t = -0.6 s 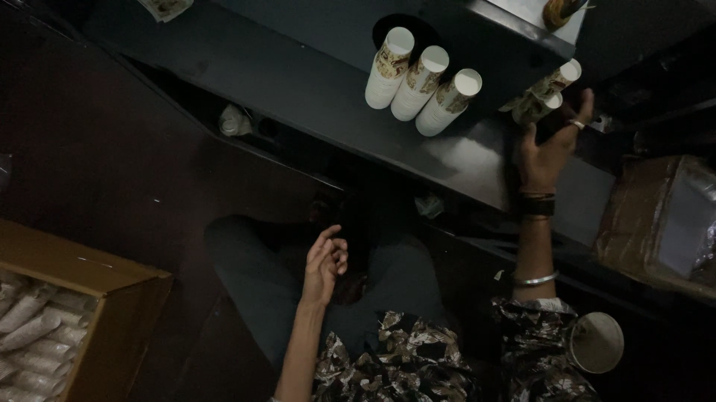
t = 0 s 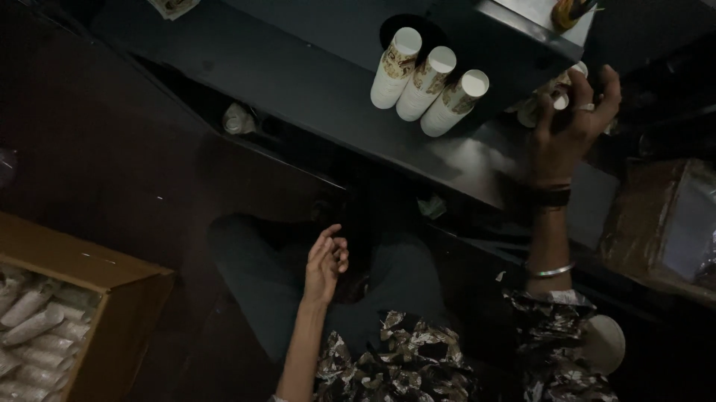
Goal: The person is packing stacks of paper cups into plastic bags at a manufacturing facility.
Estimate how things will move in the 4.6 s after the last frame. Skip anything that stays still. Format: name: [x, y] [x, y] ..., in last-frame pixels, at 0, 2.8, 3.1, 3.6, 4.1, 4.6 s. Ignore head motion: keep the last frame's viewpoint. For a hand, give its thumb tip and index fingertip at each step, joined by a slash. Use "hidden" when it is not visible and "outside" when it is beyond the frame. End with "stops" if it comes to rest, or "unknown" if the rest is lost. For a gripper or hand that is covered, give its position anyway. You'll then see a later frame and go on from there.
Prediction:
stack of printed paper cups: hidden hidden [577, 149] [577, 82] [668, 31] [589, 77]
right hand: [546, 93]/[573, 70] outside [575, 168]/[640, 147] [542, 106]/[620, 77] [587, 58]/[640, 40] [542, 108]/[573, 80]

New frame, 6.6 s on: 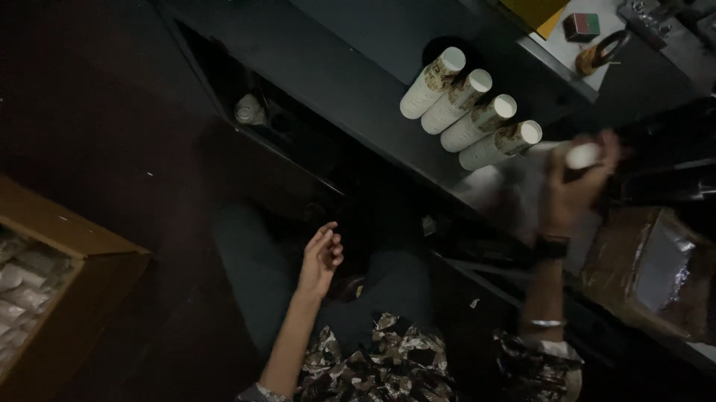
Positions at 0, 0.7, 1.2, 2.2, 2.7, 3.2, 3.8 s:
stack of printed paper cups: [500, 145] [500, 145] [544, 149] [508, 177] [556, 181] [502, 147] [494, 143]
short stack of printed paper cups: [580, 157] [556, 150] stops
right hand: [550, 151]/[603, 134] [520, 149]/[566, 129] [522, 158]/[549, 140] [486, 182]/[526, 177] [528, 176]/[561, 170] [478, 157]/[498, 153] [462, 185]/[498, 169]

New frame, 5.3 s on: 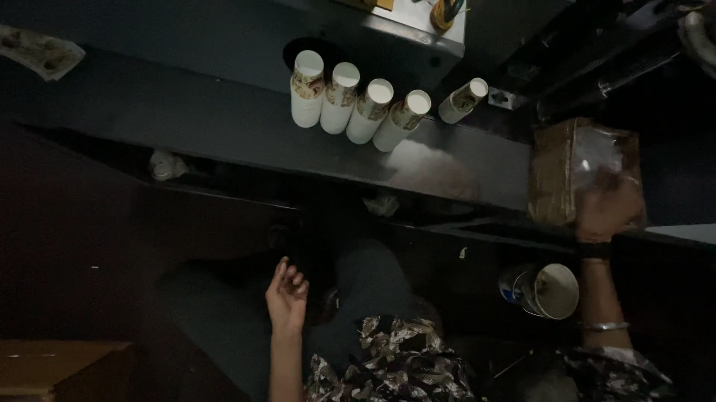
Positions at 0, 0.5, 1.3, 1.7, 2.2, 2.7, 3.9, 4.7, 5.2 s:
bundle of clear plastic bags: [599, 162] [634, 180] [276, 322] [299, 340] [298, 312] [291, 319] [296, 330] [312, 339] [313, 342]
left hand: [281, 265]/[286, 258] [282, 264]/[288, 258] [276, 287]/[282, 273] [269, 283]/[275, 269] [271, 297]/[253, 269] [284, 291]/[291, 286] [319, 303]/[296, 261] [320, 315]/[298, 272] [326, 310]/[327, 283]
right hand: [606, 175]/[598, 178] [646, 186]/[637, 186] [290, 340]/[290, 331] [327, 330]/[311, 294] [293, 301]/[294, 274] [302, 317]/[302, 265] [305, 269]/[297, 258] [315, 293]/[300, 276] [322, 292]/[300, 282]

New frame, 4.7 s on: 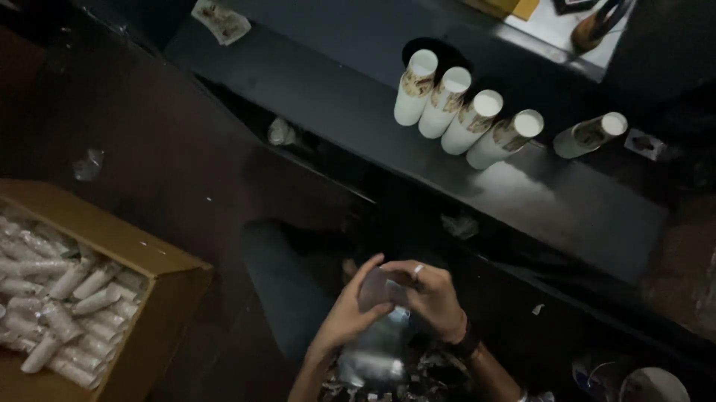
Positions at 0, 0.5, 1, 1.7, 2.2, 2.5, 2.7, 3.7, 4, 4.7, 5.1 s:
stack of printed paper cups: [505, 140] [505, 140] [505, 140] [505, 140] [505, 140] [505, 140] [505, 140] [369, 307] [369, 329] [201, 303] hidden
bundle of clear plastic bags: [378, 326] [378, 330] [391, 302] [355, 279] [351, 276] [386, 309] [401, 312] [396, 232] [359, 283] [255, 346] [302, 276]
clear plastic bag: hidden hidden hidden [378, 334] [365, 326] [359, 366] [380, 360] [369, 307] [369, 329] [201, 303] [236, 299]
left hand: [391, 306]/[379, 258] [397, 305]/[403, 279] [399, 311]/[401, 288] [382, 270]/[380, 265] [380, 281]/[382, 285] [400, 317]/[398, 327] [413, 326]/[412, 325] [416, 258]/[418, 254] [376, 290]/[383, 274] [294, 308]/[298, 303] [302, 281]/[286, 257]
right hand: [392, 285]/[384, 264] [400, 286]/[383, 270] [420, 261]/[413, 254] [391, 273]/[385, 248] [408, 276]/[403, 291] [395, 324]/[391, 325] [431, 329]/[425, 329] [419, 284]/[401, 289] [390, 280]/[382, 298] [405, 257]/[400, 248] [367, 279]/[362, 266]

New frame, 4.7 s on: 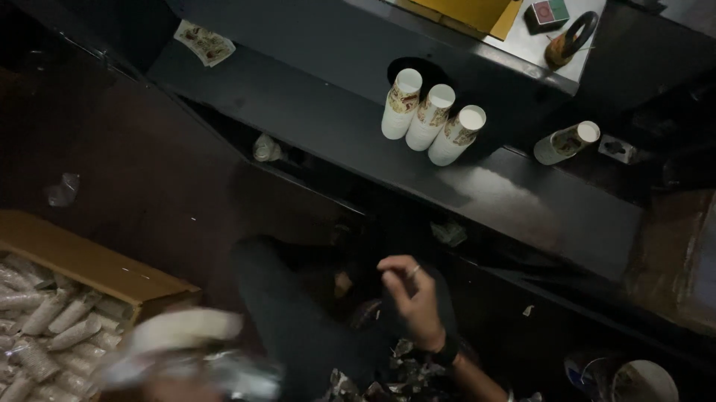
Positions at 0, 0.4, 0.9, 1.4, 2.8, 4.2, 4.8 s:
stack of printed paper cups: [456, 135] [456, 135] [456, 135] [456, 135] [456, 135] [442, 207] [358, 352]
bundle of clear plastic bags: [237, 374] [284, 300] [351, 295] [329, 285] [324, 286] [390, 234] [346, 287]
clear plastic bag: [179, 333] [216, 327] [276, 317] [360, 303] hidden hidden hidden
clear plastic bag: hidden hidden hidden hidden [311, 366] [413, 283] [358, 352]
left hand: [278, 332]/[282, 326] [283, 305]/[266, 281] [360, 314]/[359, 298] [356, 288]/[360, 289] [349, 301]/[352, 303] [411, 217]/[410, 216] [365, 305]/[374, 303]
right hand: [384, 275]/[379, 267] [348, 299]/[343, 286] [359, 292]/[359, 286] [369, 280]/[364, 281] [356, 312]/[364, 317] [439, 210]/[441, 194] [377, 303]/[367, 316]

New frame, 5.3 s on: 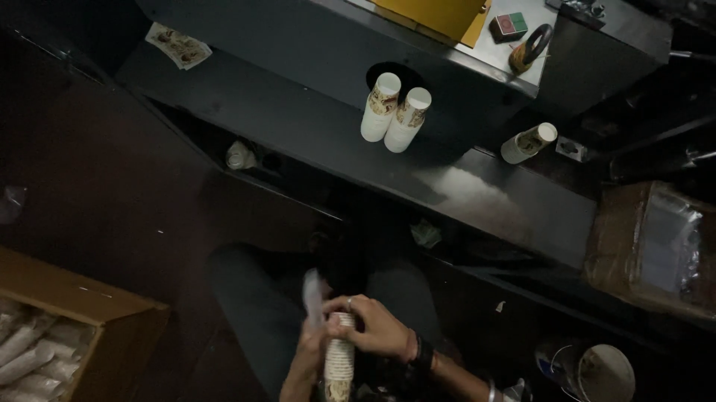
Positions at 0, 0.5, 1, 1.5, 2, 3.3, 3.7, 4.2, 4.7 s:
bundle of clear plastic bags: [314, 299] [321, 312] [328, 327] [350, 325] [354, 315] [345, 330] [347, 331] [318, 327] [335, 334]
right hand: [332, 327]/[325, 309] [360, 295]/[378, 326] [373, 292]/[353, 286] [370, 273]/[350, 265] [372, 277]/[357, 290] [361, 293]/[358, 320] [361, 295]/[363, 331] [346, 348]/[323, 315] [343, 364]/[329, 322]

